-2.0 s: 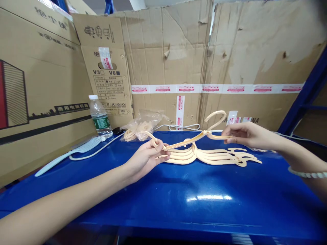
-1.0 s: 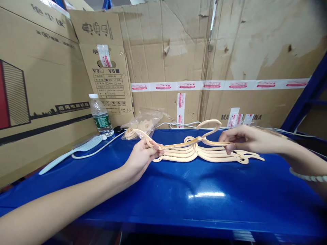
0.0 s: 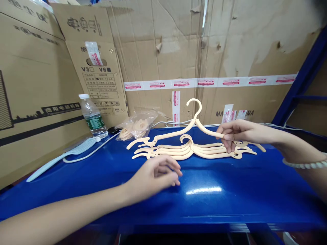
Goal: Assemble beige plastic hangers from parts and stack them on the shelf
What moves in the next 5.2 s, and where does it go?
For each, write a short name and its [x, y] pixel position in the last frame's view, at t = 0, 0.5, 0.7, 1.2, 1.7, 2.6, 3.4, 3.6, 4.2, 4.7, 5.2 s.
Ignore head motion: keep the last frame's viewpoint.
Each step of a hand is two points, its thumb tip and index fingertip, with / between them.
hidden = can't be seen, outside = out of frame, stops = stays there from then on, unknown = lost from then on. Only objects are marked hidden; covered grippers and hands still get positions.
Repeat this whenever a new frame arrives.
beige folding plastic hanger: [195, 121] [194, 156] [196, 156] [196, 156] [193, 151] [189, 145] stops
beige folding plastic hanger: [193, 152] [193, 152] [193, 152] [193, 152] [191, 148] [189, 142] [192, 142] stops
beige folding plastic hanger: [192, 148] [192, 148] [192, 148] [192, 148] [192, 148] [189, 139] stops
beige folding plastic hanger: [192, 144] [192, 144] [192, 144] [192, 144] [192, 144] [189, 136] [192, 136] stops
left hand: [177, 175]/[179, 171] [183, 198]/[190, 190] [181, 195]/[189, 186] [182, 195]/[190, 182] [179, 184]/[187, 175] [176, 173]/[180, 165] [176, 176]/[181, 166] stops
right hand: [222, 138]/[220, 142] [230, 160]/[228, 159] [229, 160]/[228, 160] [225, 159]/[225, 157] [217, 155]/[220, 153] [210, 149]/[213, 147] [213, 150]/[216, 150] [219, 155]/[220, 152] [231, 154]/[227, 152] [207, 142]/[204, 133] [197, 148]/[194, 137]

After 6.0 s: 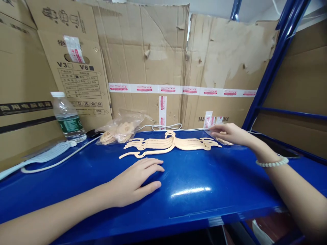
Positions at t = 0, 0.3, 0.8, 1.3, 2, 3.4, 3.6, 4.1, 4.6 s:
beige folding plastic hanger: [173, 146] [175, 145] [175, 147] [181, 126] [168, 140] [172, 172] [167, 171] [168, 164] [168, 164]
left hand: [159, 183]/[166, 173] [159, 183]/[166, 173] [159, 182]/[166, 172] [157, 163]/[157, 153] [152, 153]/[152, 150] [160, 161]/[158, 157] [160, 160]/[156, 156] [161, 164]/[162, 161] [160, 167]/[165, 162]
right hand: [210, 133]/[207, 131] [196, 149]/[192, 145] [196, 150]/[195, 152] [197, 139]/[201, 137] [193, 145]/[188, 146] [184, 156]/[186, 152] [181, 171]/[173, 169] [182, 173]/[168, 157] [182, 180]/[167, 158]

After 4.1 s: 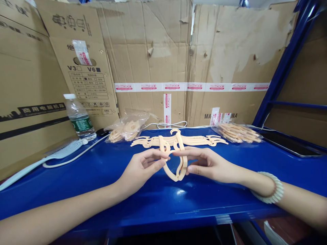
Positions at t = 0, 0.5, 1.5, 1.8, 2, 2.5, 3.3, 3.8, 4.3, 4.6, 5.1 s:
beige folding plastic hanger: [174, 161] [174, 161] [172, 161] [171, 163] [171, 163] [170, 164] stops
left hand: [166, 161]/[168, 158] [166, 164]/[170, 159] [164, 160]/[163, 157] [160, 165]/[163, 163] [157, 165]/[162, 160] [160, 168]/[165, 164] [159, 168]/[164, 164] [159, 167]/[163, 165] [152, 155]/[154, 152] stops
right hand: [187, 170]/[173, 154] [187, 177]/[173, 155] [183, 179]/[170, 156] [183, 176]/[172, 152] [185, 171]/[174, 152] [185, 176]/[173, 161] [185, 178]/[173, 162] [185, 178]/[173, 162] [200, 145]/[195, 140] [204, 142]/[201, 140] [203, 145]/[202, 144]

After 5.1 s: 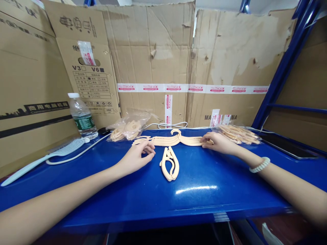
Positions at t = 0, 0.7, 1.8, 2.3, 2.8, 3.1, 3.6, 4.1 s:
beige folding plastic hanger: [180, 141] [180, 133] [171, 136] [171, 134] [170, 134] [174, 151] [174, 167] [174, 162]
left hand: [154, 154]/[155, 150] [154, 154]/[155, 150] [158, 149]/[159, 144] [155, 147]/[154, 143] [156, 147]/[155, 143] [158, 150]/[155, 139] [167, 157]/[166, 151] [165, 160]/[160, 156]
right hand: [203, 145]/[202, 144] [202, 142]/[206, 142] [198, 142]/[194, 142] [203, 138]/[199, 138] [198, 139]/[195, 133] [200, 136]/[196, 129] [187, 158]/[187, 155] [186, 171]/[173, 156]

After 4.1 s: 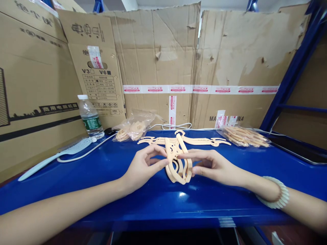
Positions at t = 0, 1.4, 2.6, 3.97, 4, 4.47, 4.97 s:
beige folding plastic hanger: [173, 168] [173, 168] [169, 161] [166, 163] stops
left hand: [170, 161]/[165, 157] [171, 161]/[170, 153] [170, 176]/[181, 170] [154, 155]/[160, 154] [154, 155]/[160, 154] [153, 155]/[159, 153] [157, 149]/[158, 142]
right hand: [191, 173]/[178, 158] [190, 183]/[178, 169] [191, 176]/[182, 161] [208, 145]/[204, 141] [208, 144]/[205, 141] [204, 145]/[207, 146] unknown

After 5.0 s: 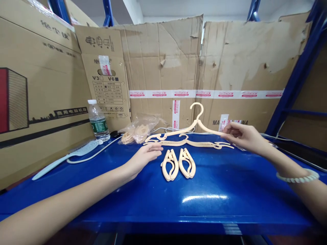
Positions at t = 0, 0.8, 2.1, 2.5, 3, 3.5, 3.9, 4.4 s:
beige folding plastic hanger: [186, 145] [183, 152] [180, 137] [189, 170] [183, 172] [187, 169] [189, 169] [189, 165]
left hand: [162, 152]/[163, 145] [163, 149]/[160, 144] [159, 143]/[157, 143] [171, 156]/[168, 156] [175, 161]/[173, 157] [178, 169]/[180, 163] [179, 172]/[183, 164] [179, 170]/[181, 161]

